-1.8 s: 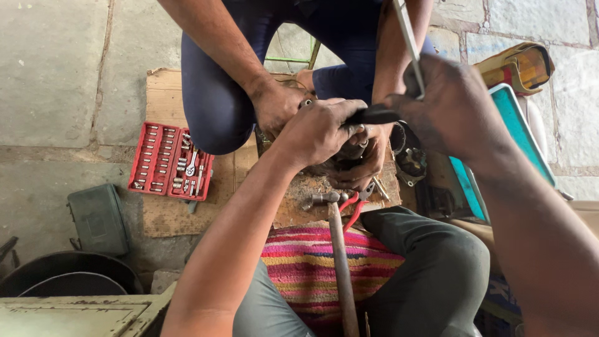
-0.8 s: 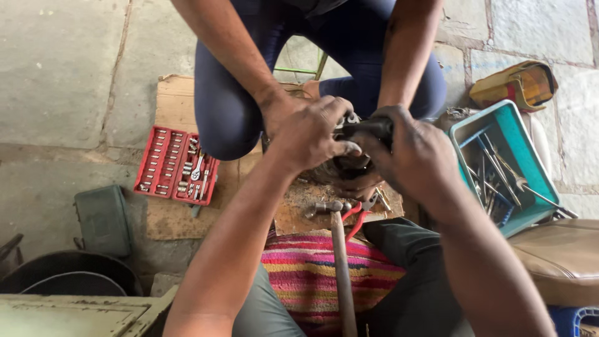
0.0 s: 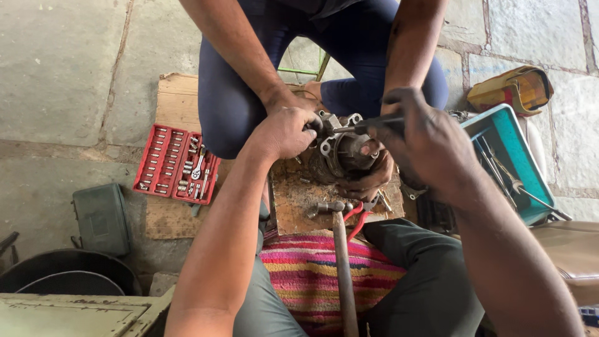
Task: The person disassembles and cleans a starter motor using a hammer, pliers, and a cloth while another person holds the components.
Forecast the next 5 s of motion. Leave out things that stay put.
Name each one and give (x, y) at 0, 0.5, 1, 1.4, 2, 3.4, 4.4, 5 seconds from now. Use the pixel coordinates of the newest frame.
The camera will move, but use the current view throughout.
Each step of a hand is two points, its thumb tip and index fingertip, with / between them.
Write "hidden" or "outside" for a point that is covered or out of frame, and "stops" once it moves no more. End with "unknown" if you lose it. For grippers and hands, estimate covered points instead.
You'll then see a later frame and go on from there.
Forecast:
black-handled screwdriver: (367, 125) (366, 123) (374, 125) (378, 127) (376, 123) (374, 129) (373, 127) (377, 137)
left hand: (314, 134)/(319, 127) (326, 121)/(332, 112) (356, 136)/(365, 126) (369, 142)/(367, 127) (369, 134)/(356, 107) (315, 134)/(318, 129) (315, 138)/(315, 131) (313, 139)/(316, 133)
right hand: (374, 132)/(393, 108) (370, 137)/(396, 108) (376, 143)/(391, 111) (373, 137)/(392, 117) (368, 127)/(388, 101) (376, 134)/(403, 101) (377, 136)/(401, 98) (384, 140)/(404, 125)

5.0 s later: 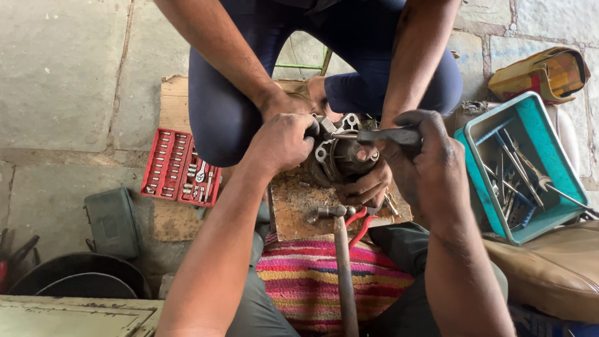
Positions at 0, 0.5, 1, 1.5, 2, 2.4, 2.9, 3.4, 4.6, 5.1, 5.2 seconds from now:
black-handled screwdriver: (374, 136) (387, 128) (399, 127) (392, 131) (373, 127) (378, 121) (380, 120) (379, 121) (377, 117) stops
left hand: (308, 139)/(312, 133) (324, 135)/(321, 126) (299, 112)/(294, 112) (283, 102)/(287, 102) (282, 100)/(288, 97) (282, 96)/(288, 93) (279, 93)/(283, 87) stops
right hand: (379, 140)/(401, 123) (406, 118)/(425, 113) (411, 121)/(432, 113) (385, 132)/(400, 118) (376, 138)/(384, 122) (378, 124)/(399, 105) (388, 115)/(411, 99) (390, 125)/(406, 107) (386, 121)/(406, 104) (385, 118)/(406, 95) (385, 121)/(406, 94)

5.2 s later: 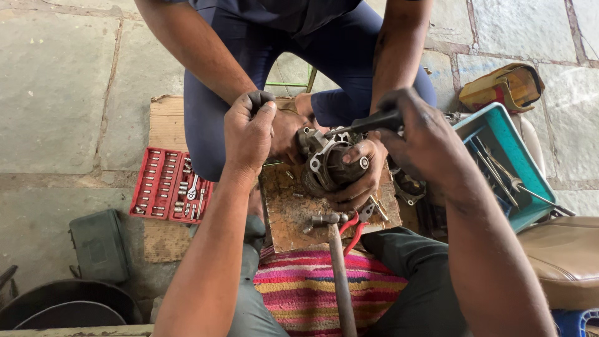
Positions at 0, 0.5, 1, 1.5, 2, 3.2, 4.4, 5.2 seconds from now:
black-handled screwdriver: (365, 124) (367, 125) (366, 125) (369, 129) (367, 130) (363, 129) (365, 131) (377, 120)
left hand: (272, 103)/(276, 101) (276, 104)/(279, 101) (326, 147)/(315, 115) (326, 147)/(318, 109) (327, 147)/(319, 112) (301, 123)/(301, 111) (298, 124)/(291, 105) (301, 122)/(297, 109)
right hand: (372, 129)/(390, 105) (373, 130)/(391, 104) (371, 132)/(390, 106) (364, 139)/(385, 110) (367, 139)/(382, 117) (370, 137)/(382, 114) (357, 134)/(373, 123) (365, 120)/(382, 100)

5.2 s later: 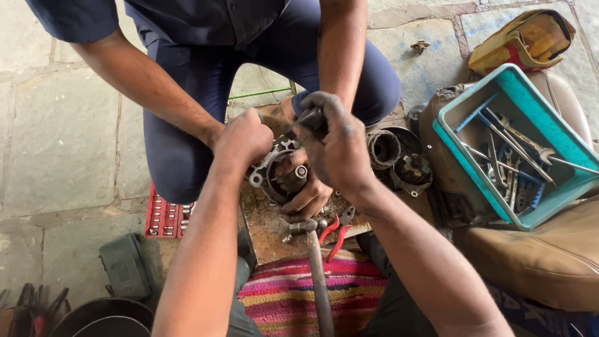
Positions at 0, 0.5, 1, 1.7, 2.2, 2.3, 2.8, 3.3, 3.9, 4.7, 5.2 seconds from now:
black-handled screwdriver: (307, 124) (346, 131) (360, 171) (343, 198) stops
grey metal starter motor housing: (281, 168) (281, 168) (281, 168) (281, 168) (281, 168) (281, 168) (273, 176) (282, 177) (285, 182) stops
left hand: (257, 132)/(256, 118) (222, 170)/(228, 167) (230, 174)/(235, 172) (224, 171)/(232, 174) (213, 169)/(224, 174) (213, 171)/(226, 173) (240, 181)/(253, 176) (239, 181)/(255, 169) (308, 229)/(326, 231) (221, 202)/(232, 199) (189, 200)/(193, 200)
right hand: (297, 125)/(307, 102) (340, 117)/(360, 80) (353, 159)/(364, 138) (354, 135)/(364, 114) (359, 135)/(364, 122) (361, 131)/(365, 120) (317, 189)/(291, 187) (309, 201)/(297, 192) (338, 217)/(328, 216) (444, 132)/(440, 128) (420, 134)/(418, 130)

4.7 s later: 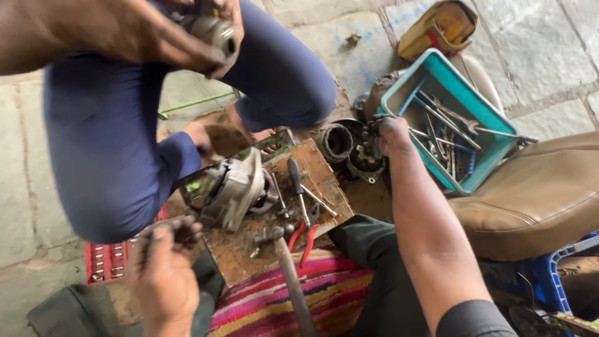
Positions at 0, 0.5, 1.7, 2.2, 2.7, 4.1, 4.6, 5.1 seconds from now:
small dark cylindrical plunger: hidden hidden hidden (194, 212) (193, 206) (208, 201) (176, 205) (154, 233)
left hand: (162, 230)/(174, 224) (128, 235)/(133, 234) (192, 214)/(212, 208) (215, 223)/(185, 199) (200, 212)/(183, 197) (219, 212)/(209, 189) (187, 199)/(187, 192) (19, 243)/(24, 238)
right hand: (378, 117)/(374, 114) (359, 123)/(356, 119) (258, 167)/(261, 135) (250, 225)/(243, 158) (236, 222)/(232, 154) (236, 215)/(233, 157) (230, 229)/(224, 163) (239, 214)/(224, 176)

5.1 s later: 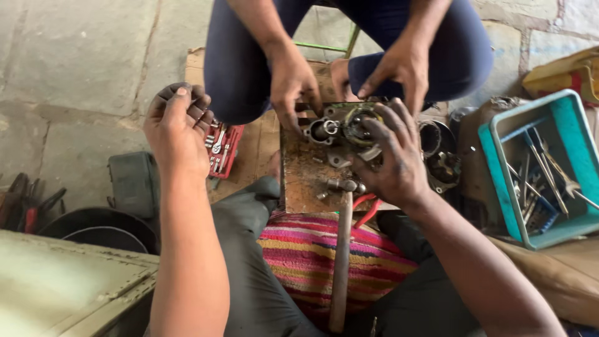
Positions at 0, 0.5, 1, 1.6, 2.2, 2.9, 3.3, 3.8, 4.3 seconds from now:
small dark cylindrical plunger: (295, 136) (271, 150) hidden hidden (238, 224) (335, 213) (395, 288) (359, 247) (343, 214)
left hand: (188, 92)/(192, 90) (283, 153)/(278, 136) (239, 203)/(236, 202) (278, 225)/(281, 223) (232, 213)/(230, 221) (339, 233)/(333, 222) (405, 309)/(407, 290) (371, 257)/(376, 241) (359, 211)/(357, 208)
right hand: (352, 158)/(368, 117) (348, 162)/(373, 100) (328, 269)/(314, 239) (369, 268)/(366, 248) (359, 263)/(357, 243) (365, 289)/(380, 256) outside outside outside

